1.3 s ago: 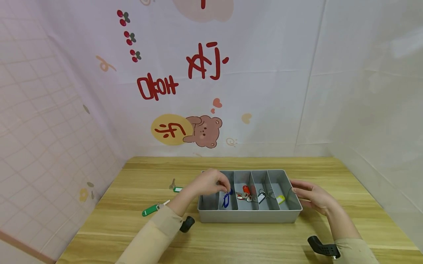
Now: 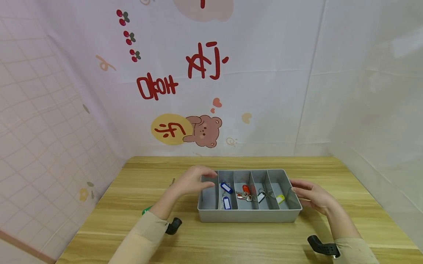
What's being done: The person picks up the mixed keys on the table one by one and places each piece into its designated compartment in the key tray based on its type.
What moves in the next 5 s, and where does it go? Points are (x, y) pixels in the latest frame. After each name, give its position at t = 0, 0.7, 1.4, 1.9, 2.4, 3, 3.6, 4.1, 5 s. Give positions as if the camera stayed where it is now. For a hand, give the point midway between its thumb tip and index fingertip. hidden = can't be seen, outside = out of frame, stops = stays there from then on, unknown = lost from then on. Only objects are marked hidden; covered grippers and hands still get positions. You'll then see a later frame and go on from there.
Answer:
key with green tag: (173, 182) (173, 182) (173, 182) (173, 182) (173, 182) (173, 182) (177, 188) stops
left hand: (216, 182) (200, 175) (185, 173) (180, 177) (176, 181) (174, 184) (173, 187) stops

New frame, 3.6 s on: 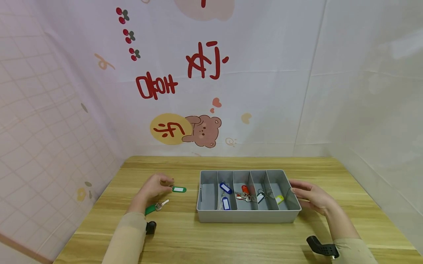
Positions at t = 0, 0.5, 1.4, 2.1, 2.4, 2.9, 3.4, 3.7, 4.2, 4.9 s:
key with green tag: (178, 188) (178, 189) (178, 189) (178, 186) (178, 185) (182, 183) (189, 179) (192, 178) (200, 178) (208, 182)
left hand: (172, 187) (172, 188) (171, 187) (175, 182) (177, 180) (181, 177) (187, 173) (191, 171) (200, 170) (209, 175)

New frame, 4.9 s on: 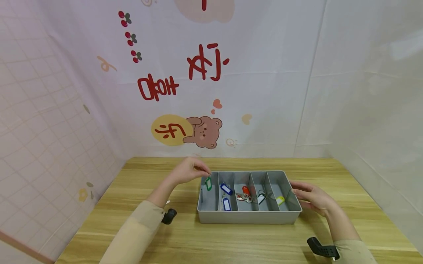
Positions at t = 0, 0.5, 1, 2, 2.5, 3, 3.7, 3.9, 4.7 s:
key with green tag: (208, 183) (208, 186) (208, 187) (212, 193) stops
left hand: (210, 176) (211, 179) (211, 179) (199, 177) (191, 183) (178, 190) (163, 196) (161, 198) (160, 203)

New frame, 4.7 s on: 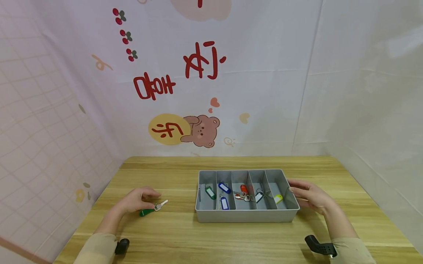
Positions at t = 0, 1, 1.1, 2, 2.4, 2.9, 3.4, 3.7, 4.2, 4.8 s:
key with green tag: (153, 209) (153, 209) (153, 209) (154, 207) (158, 201) (167, 198) (176, 194) (180, 194) (186, 192) (197, 189)
left hand: (157, 203) (156, 206) (156, 206) (157, 200) (160, 194) (167, 191) (175, 188) (179, 187) (186, 184) (198, 181)

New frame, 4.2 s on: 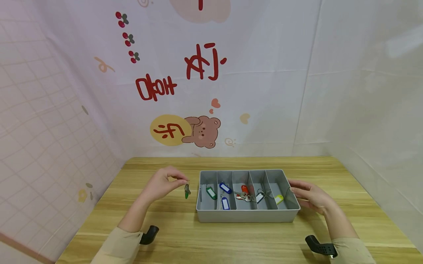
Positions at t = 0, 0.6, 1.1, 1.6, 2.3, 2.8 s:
key with green tag: (187, 191) (198, 188) (202, 190) (203, 192) (206, 198) (208, 199)
left hand: (187, 183) (199, 180) (204, 183) (205, 184) (207, 190) (204, 184)

